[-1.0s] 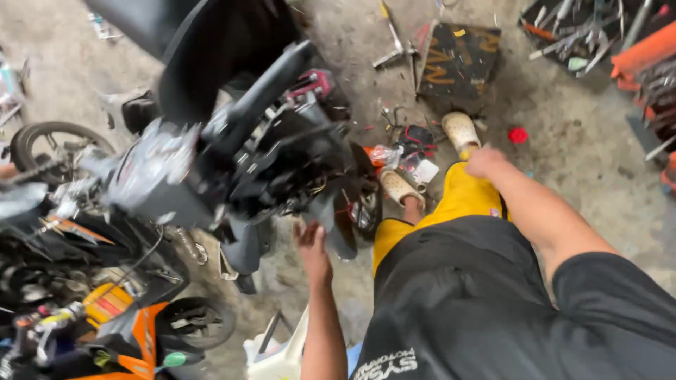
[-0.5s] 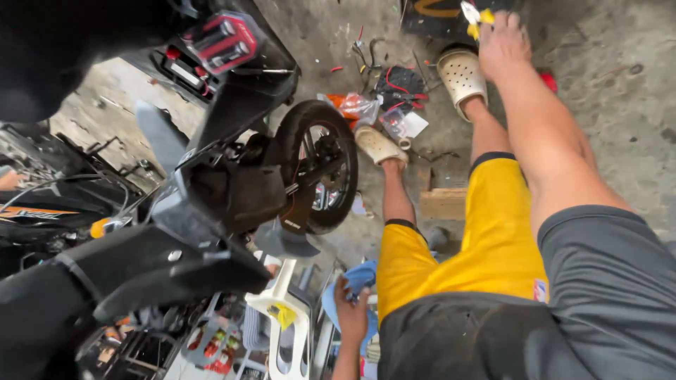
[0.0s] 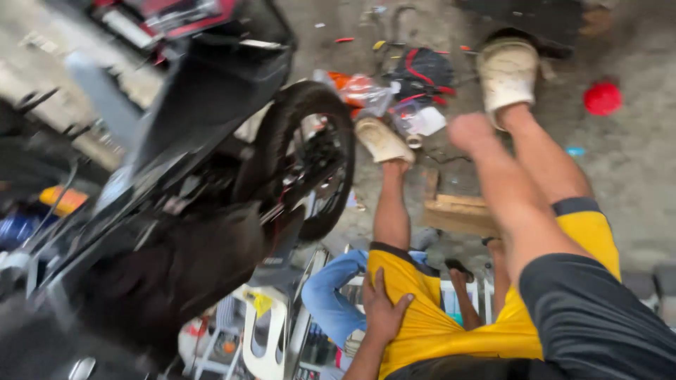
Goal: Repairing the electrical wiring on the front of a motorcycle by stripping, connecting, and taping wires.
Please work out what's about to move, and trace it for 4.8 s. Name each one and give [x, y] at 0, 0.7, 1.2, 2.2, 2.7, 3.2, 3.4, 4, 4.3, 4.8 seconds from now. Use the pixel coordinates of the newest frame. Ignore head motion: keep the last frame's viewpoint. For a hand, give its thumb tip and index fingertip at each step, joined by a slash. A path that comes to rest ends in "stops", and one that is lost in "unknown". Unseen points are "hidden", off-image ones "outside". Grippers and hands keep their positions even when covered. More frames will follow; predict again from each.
roll of black electrical tape: hidden hidden hidden [351, 181] [351, 181] [341, 211] [316, 272] outside outside outside
left hand: [408, 294]/[377, 268] [394, 280]/[368, 254] [411, 289]/[372, 260] [365, 280]/[360, 265] [349, 197]/[353, 197] [335, 222]/[333, 220] [306, 280]/[302, 283] outside/[344, 367] outside outside
right hand: [457, 125]/[456, 119] [490, 50]/[493, 48] [467, 72]/outside [212, 224]/[204, 212] [351, 201]/[355, 195] [326, 215]/[324, 209] [349, 228]/[336, 215] outside outside outside

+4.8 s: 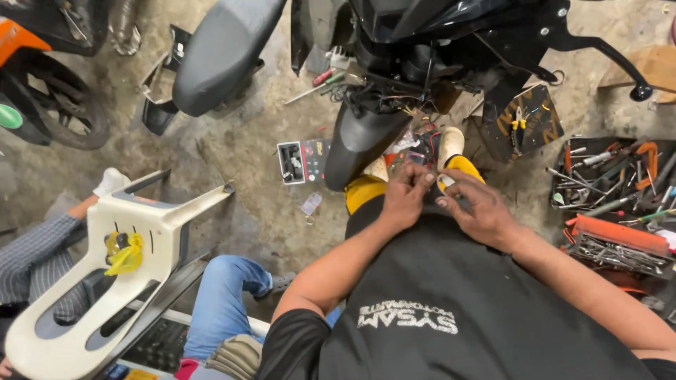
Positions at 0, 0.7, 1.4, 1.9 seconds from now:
roll of black electrical tape: [446, 185] [498, 161] [436, 144] [420, 139]
left hand: [432, 175]/[430, 179] [421, 138]/[414, 127] [425, 147]/[423, 145] [433, 149]/[426, 152]
right hand: [438, 199]/[445, 194] [504, 170]/[513, 172] [443, 145]/[446, 151] [442, 150]/[428, 120]

